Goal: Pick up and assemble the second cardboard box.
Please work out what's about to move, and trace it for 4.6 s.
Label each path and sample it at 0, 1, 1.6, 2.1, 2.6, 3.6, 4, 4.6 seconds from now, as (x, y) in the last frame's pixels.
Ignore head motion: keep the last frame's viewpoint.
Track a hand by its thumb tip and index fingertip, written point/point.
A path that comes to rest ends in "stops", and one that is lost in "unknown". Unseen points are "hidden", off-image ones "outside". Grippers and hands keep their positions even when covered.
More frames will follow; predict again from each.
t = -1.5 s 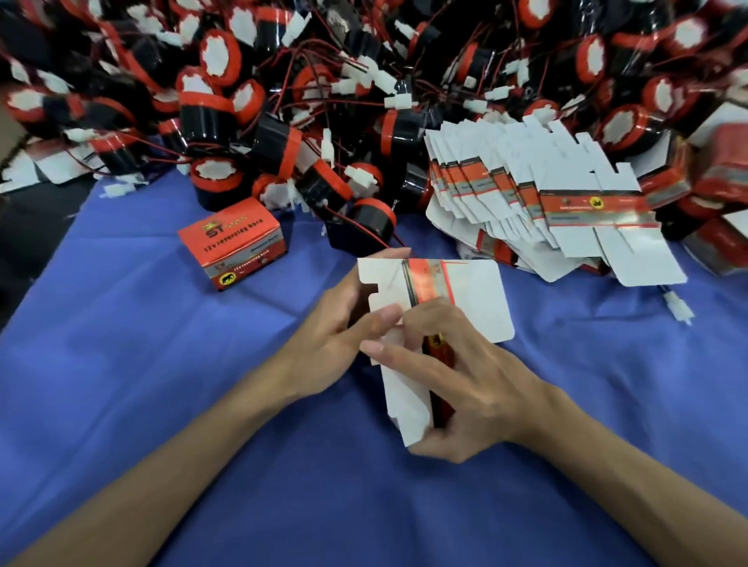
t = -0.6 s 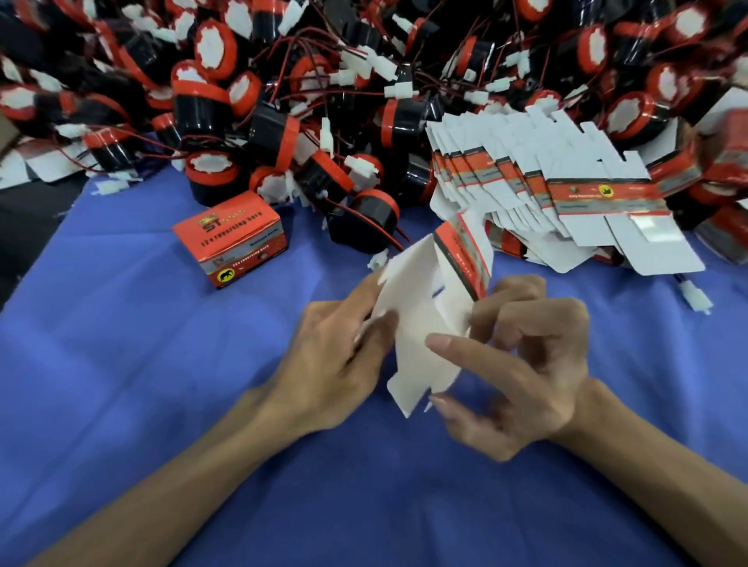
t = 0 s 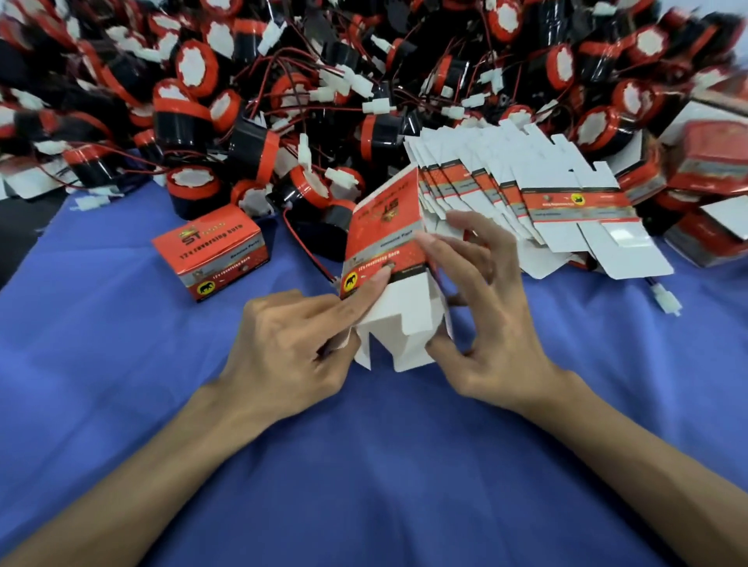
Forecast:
red and white cardboard box: (389, 271) (381, 312) (392, 320) (381, 335) (373, 332) (371, 338) (384, 348) (379, 339)
left hand: (339, 313)/(374, 256) (384, 331)/(333, 238) unknown
right hand: (438, 313)/(417, 229) (432, 329)/(396, 276) (442, 348)/(445, 242) (417, 354)/(446, 336) (406, 348)/(441, 315) (388, 349)/(368, 277) (387, 340)/(391, 249) (394, 329)/(378, 263)

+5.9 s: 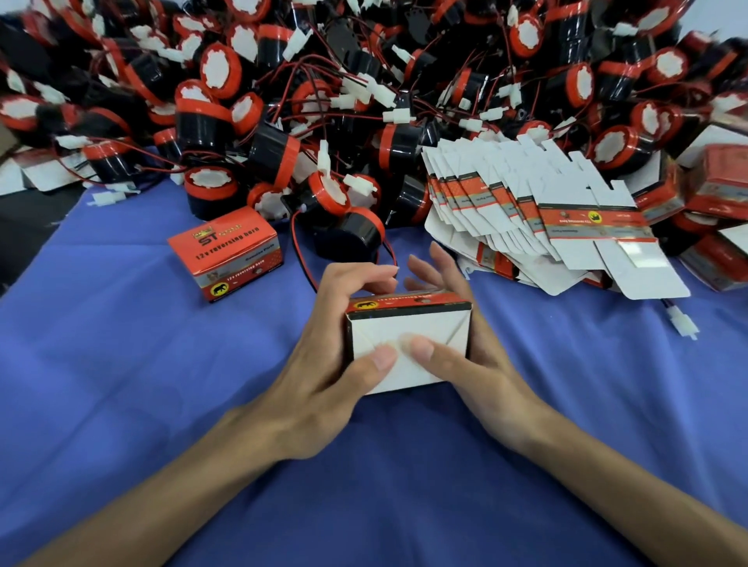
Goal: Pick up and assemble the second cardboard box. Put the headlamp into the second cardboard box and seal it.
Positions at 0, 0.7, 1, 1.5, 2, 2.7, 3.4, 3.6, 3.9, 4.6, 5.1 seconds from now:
red and white cardboard box: (408, 341) (405, 343) (405, 343) (421, 317) (379, 340) (330, 333) (357, 314) (371, 318) (384, 296) (361, 248) (329, 257)
black and red round headlamp with wire: (353, 235) (353, 235) (353, 235) (353, 235) (353, 235) (408, 215) (445, 201) (440, 195) (468, 116) (431, 182) (416, 250)
left hand: (390, 337)/(394, 269) (390, 344)/(387, 263) (420, 356)/(372, 258) (416, 368)/(393, 251) (388, 341)/(332, 252) (290, 228)/(294, 208) (325, 263)/(327, 208) (335, 265)/(326, 200) (344, 223)/(364, 199) (313, 151)/(343, 136) (283, 163)/(316, 156)
right hand: (411, 347)/(438, 238) (406, 349)/(420, 255) (400, 377)/(429, 248) (445, 332)/(458, 235) (432, 388)/(381, 286) (405, 243)/(404, 198) (422, 241)/(408, 181) (408, 245)/(404, 172) (386, 169)/(415, 81) (373, 225)/(416, 148) (364, 305)/(407, 250)

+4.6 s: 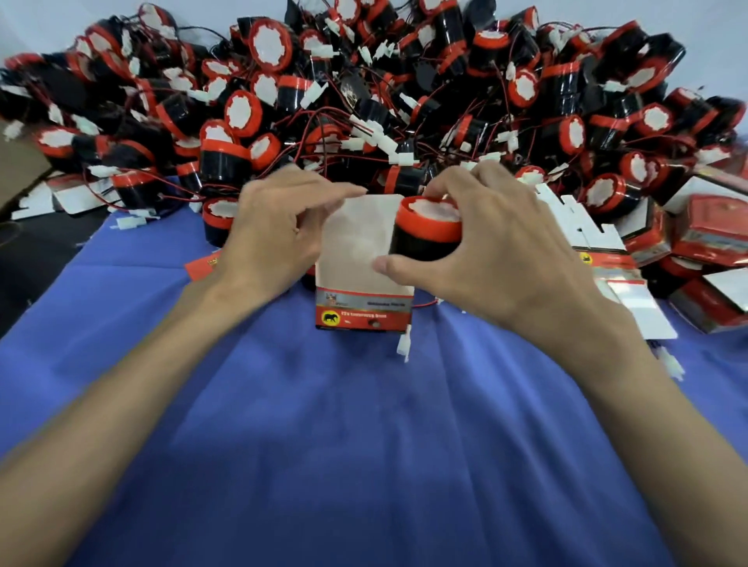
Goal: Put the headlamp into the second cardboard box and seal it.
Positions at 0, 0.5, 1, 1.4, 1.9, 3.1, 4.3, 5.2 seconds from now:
red and white cardboard box: (363, 281) (333, 288) (332, 289) (337, 260) (350, 286) (359, 304) (377, 328) (377, 328)
black and red round headlamp with wire: (427, 231) (410, 293) (386, 310) (393, 294) (384, 276) (350, 266) (341, 296) (345, 296)
left hand: (323, 193)/(351, 181) (295, 201)/(326, 197) (351, 203)/(347, 213) (338, 173)/(319, 185) (319, 231)/(327, 201) (375, 281)/(335, 221) (355, 288)/(345, 275) (367, 297)/(316, 248)
right hand: (374, 265)/(416, 196) (363, 338)/(405, 287) (357, 342)/(383, 292) (363, 332)/(399, 287) (323, 312)/(407, 274) (391, 315)/(381, 322) (320, 321)/(315, 286) (315, 336)/(290, 256)

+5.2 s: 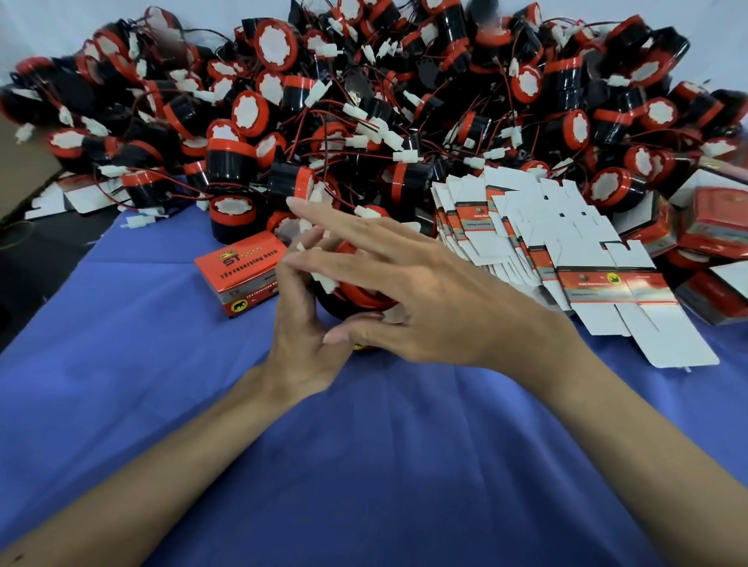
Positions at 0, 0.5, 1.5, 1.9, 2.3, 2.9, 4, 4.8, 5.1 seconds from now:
red and white cardboard box: (380, 321) (383, 313) (389, 291) (387, 290) (381, 286) (385, 281) (390, 278) (391, 279) (394, 284)
black and red round headlamp with wire: (354, 286) (395, 278) (393, 285) (388, 295) (385, 287) (386, 285) (392, 284) (389, 285) (393, 291)
left hand: (375, 289)/(324, 242) (386, 300)/(340, 224) (394, 314)/(355, 276) (390, 316)/(360, 272) (381, 311)/(356, 255) (393, 304)/(361, 252) (398, 305)/(358, 234) (397, 302)/(360, 235) (389, 298)/(359, 241)
right hand: (324, 327)/(299, 249) (369, 305)/(334, 252) (362, 306)/(354, 260) (370, 298)/(349, 278) (362, 298)/(358, 267) (393, 284)/(367, 258) (397, 283)/(411, 300) (397, 275)/(421, 290) (440, 263)/(441, 230)

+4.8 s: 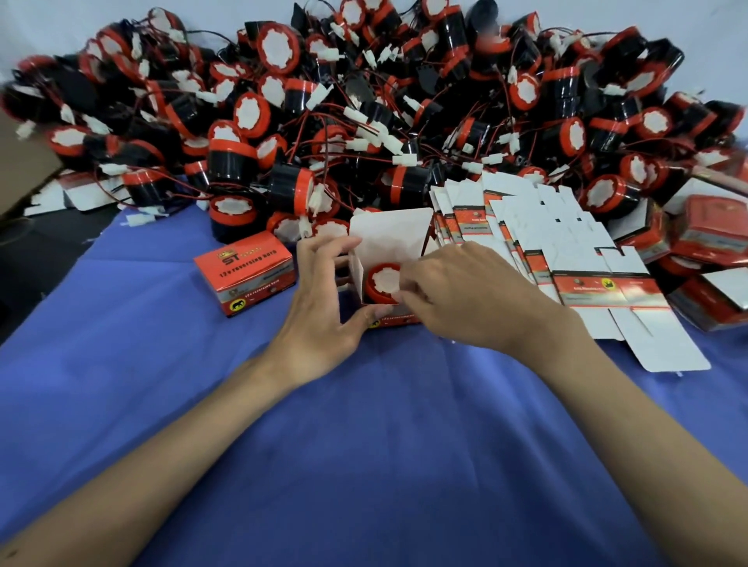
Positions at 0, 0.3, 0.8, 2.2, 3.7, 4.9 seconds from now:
red and white cardboard box: (389, 281) (392, 285) (389, 285) (392, 302) (397, 308) (399, 310)
left hand: (394, 304)/(359, 237) (386, 299)/(358, 243) (391, 301)/(385, 266) (381, 289)/(366, 230) (392, 301)/(391, 258) (395, 328)/(395, 288)
right hand: (395, 276)/(419, 292) (437, 266)/(438, 234) (415, 292)/(410, 263) (424, 276)/(423, 238) (416, 286)/(403, 261) (406, 322)/(398, 281)

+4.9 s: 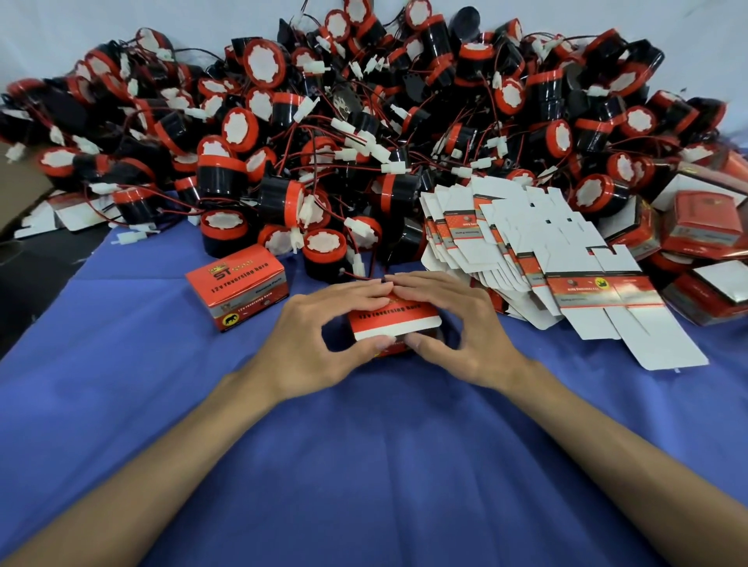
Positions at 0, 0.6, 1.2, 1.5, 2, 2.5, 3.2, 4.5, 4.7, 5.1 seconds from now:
red and white cardboard box: (393, 318) (384, 320) (384, 324) (383, 325) (383, 327) (383, 328) (384, 330) (388, 335) (388, 334) (392, 326)
left hand: (389, 336)/(388, 295) (378, 326)/(383, 279) (376, 317)/(377, 278) (375, 317)/(379, 282) (374, 311)/(382, 281) (376, 314)/(388, 286) (378, 334)/(393, 288) (386, 333)/(403, 298) (386, 336)/(403, 305) (388, 338)/(409, 308)
right hand: (400, 329)/(392, 288) (391, 314)/(392, 278) (394, 315)/(393, 281) (392, 314)/(393, 283) (395, 309)/(394, 282) (398, 301)/(392, 285) (385, 330)/(388, 284) (397, 310)/(395, 298) (396, 315)/(389, 294) (389, 326)/(386, 289)

